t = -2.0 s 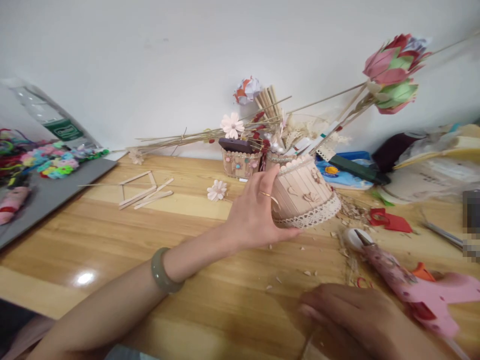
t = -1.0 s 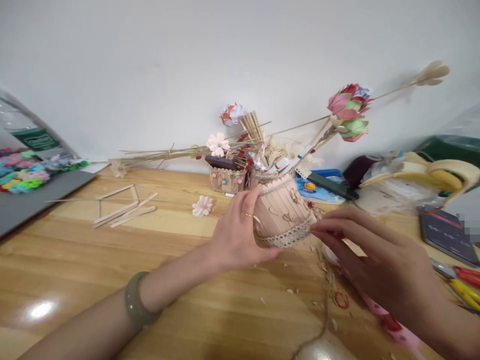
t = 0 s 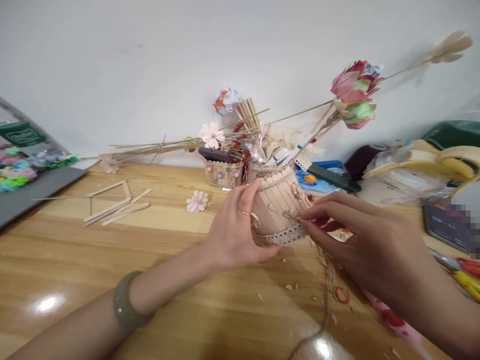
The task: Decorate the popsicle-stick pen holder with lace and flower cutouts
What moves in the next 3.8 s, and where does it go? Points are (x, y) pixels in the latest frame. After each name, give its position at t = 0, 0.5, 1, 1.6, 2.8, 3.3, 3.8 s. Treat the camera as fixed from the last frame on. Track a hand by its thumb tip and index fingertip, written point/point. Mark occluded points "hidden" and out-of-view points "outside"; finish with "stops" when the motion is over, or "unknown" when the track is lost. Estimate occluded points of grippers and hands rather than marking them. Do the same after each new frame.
right hand: (307, 217)/(307, 225) (321, 234)/(305, 225) (319, 237)/(302, 227) (320, 239)/(301, 226) (326, 247)/(311, 234) (295, 296)/(295, 322) (271, 292)/(261, 310)

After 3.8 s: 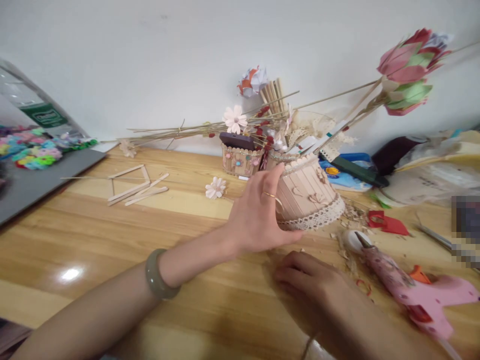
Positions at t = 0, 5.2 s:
popsicle-stick pen holder with lace trim: (306, 194) (336, 225)
left hand: (302, 230)/(287, 165) (318, 265)/(333, 196)

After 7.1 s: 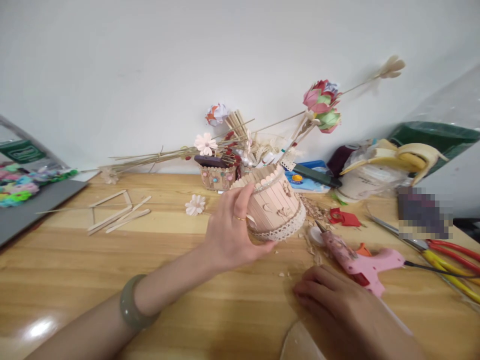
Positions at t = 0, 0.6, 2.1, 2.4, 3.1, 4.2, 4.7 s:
popsicle-stick pen holder with lace trim: (274, 205) (286, 212) (299, 228) (304, 229) (307, 231) (302, 238) (293, 243)
left hand: (272, 236)/(256, 181) (279, 249)/(263, 186) (292, 269)/(275, 193) (292, 268)/(275, 193) (294, 272)/(276, 195) (308, 270)/(273, 191) (288, 264)/(284, 207)
right hand: (302, 292)/(303, 310) (361, 269)/(355, 278) unknown

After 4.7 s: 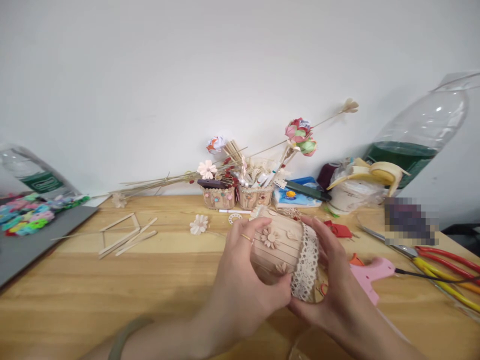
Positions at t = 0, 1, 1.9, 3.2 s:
left hand: (282, 273)/(274, 222) (279, 273)/(275, 227) (279, 271)/(276, 227) (268, 256)/(274, 226)

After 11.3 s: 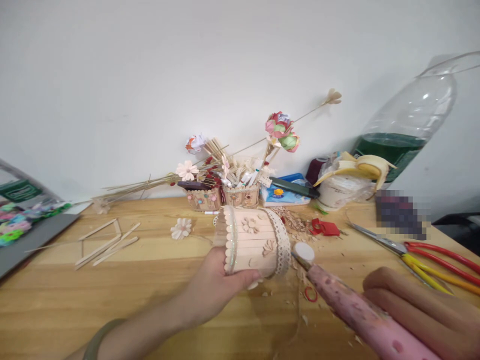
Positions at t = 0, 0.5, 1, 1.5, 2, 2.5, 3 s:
popsicle-stick pen holder with lace trim: (253, 242) (235, 220) (234, 221) (233, 222) (233, 221) (241, 229) (240, 231)
left hand: (263, 272)/(269, 253) (243, 243)/(246, 224) (242, 242)/(248, 220) (243, 243)/(248, 219) (243, 241)/(249, 219) (252, 255)/(258, 233) (254, 257)/(262, 234)

